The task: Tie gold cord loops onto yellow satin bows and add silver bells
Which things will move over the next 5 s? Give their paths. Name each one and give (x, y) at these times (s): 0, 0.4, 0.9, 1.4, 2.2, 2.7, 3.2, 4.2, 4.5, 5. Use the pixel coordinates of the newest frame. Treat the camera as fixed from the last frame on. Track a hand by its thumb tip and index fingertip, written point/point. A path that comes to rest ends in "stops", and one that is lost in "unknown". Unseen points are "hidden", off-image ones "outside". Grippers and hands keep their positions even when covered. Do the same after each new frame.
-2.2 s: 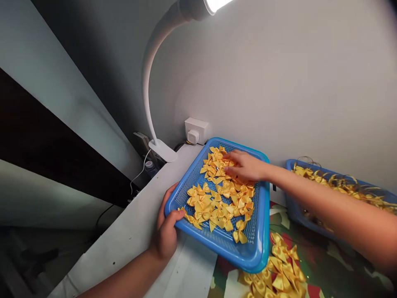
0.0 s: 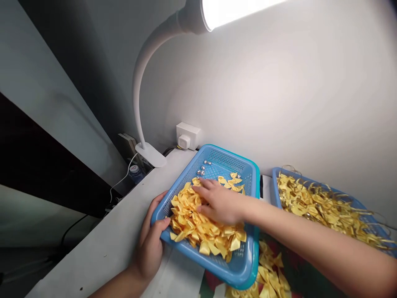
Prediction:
blue and teal stacked mesh basket of bows: (210, 212) (210, 212) (210, 211) (209, 207) (205, 195) (208, 195) (208, 197) (212, 207) stops
handful of silver bells: (202, 169) (202, 169) (202, 169) hidden hidden (291, 213) (286, 232) (278, 263) stops
right hand: (197, 204)/(194, 183) (216, 201)/(209, 181) (195, 201)/(192, 182) (199, 170)/(201, 162) (205, 154)/(204, 154) (271, 193)/(273, 210) (269, 251)/(267, 256) (215, 200)/(210, 200) (214, 184)/(214, 184) (218, 201)/(228, 193)

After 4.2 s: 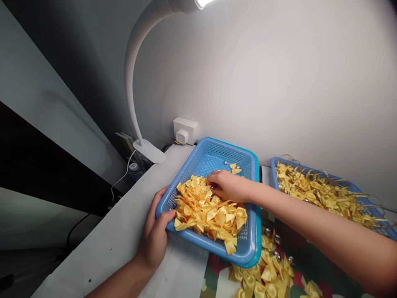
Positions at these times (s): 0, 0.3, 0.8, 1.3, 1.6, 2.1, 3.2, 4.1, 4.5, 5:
right hand: (216, 192)/(211, 192) (214, 176)/(214, 176) (218, 193)/(228, 184) (214, 158)/(219, 161) (228, 196)/(222, 185) (223, 194)/(215, 185) (273, 203)/(279, 214) (232, 190)/(229, 182) (221, 178)/(218, 176) (227, 168)/(226, 176)

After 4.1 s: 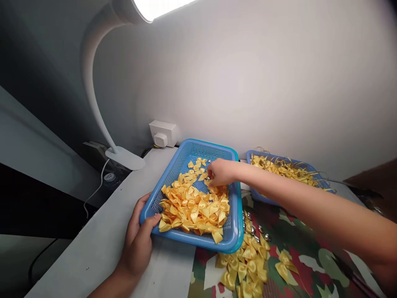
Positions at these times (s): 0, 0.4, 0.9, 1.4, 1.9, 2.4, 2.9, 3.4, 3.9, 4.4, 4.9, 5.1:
right hand: (213, 185)/(210, 178) (201, 175)/(199, 174) (206, 166)/(207, 173) (211, 189)/(207, 185) (210, 157)/(213, 161) (215, 162)/(219, 165) (217, 158)/(219, 158) (220, 177)/(218, 170) (213, 179)/(212, 171) (209, 178)/(208, 172) (207, 171)/(210, 167) (207, 152)/(211, 153)

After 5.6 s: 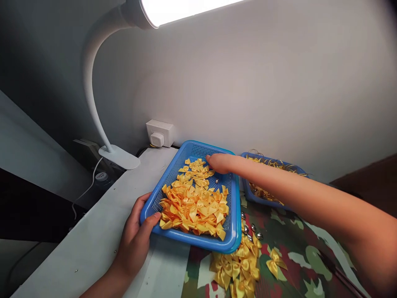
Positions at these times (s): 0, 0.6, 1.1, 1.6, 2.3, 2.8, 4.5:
blue and teal stacked mesh basket of bows: (195, 195) (194, 193) (194, 194) (195, 197) (195, 195) (196, 197) (201, 185)
left hand: (162, 206)/(156, 195) (163, 206)/(156, 196) (161, 205)/(156, 195) (160, 206)/(157, 194) (162, 206)/(158, 195) (163, 207)/(160, 196) (190, 268)/(198, 258)
right hand: (208, 168)/(208, 163) (267, 226)/(263, 231) (234, 186)/(224, 190) (206, 176)/(199, 168) (206, 172)/(202, 171) (221, 185)/(214, 184) (290, 233)/(277, 231)

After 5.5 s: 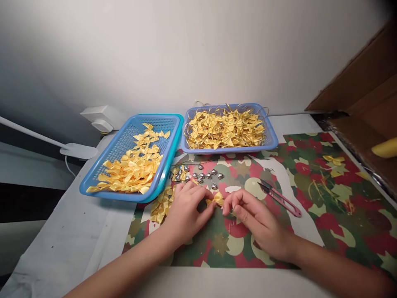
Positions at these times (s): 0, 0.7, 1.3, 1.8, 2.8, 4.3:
small silver bell: (214, 187) (214, 187) (225, 184) (228, 200) hidden hidden
gold cord loop: (227, 204) (231, 199) (232, 191) (232, 203) hidden hidden
left hand: (212, 202)/(211, 203) (214, 190)/(215, 187) (227, 187)/(227, 189) (229, 206)/(228, 199) (229, 216)/(226, 202) unknown
right hand: (235, 202)/(233, 215) (233, 193)/(233, 200) (237, 189)/(243, 201) (235, 200)/(239, 214) (229, 208)/(224, 197) unknown

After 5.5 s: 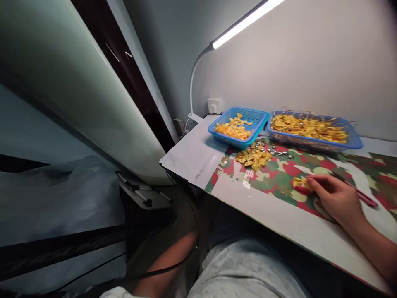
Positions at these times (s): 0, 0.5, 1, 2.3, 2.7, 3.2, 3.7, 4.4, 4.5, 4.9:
yellow satin bow: (301, 183) (287, 169) (287, 155) (288, 164) stops
right hand: (305, 179)/(306, 180) (297, 162)/(295, 168) (305, 151)/(300, 156) (297, 161)/(304, 167) stops

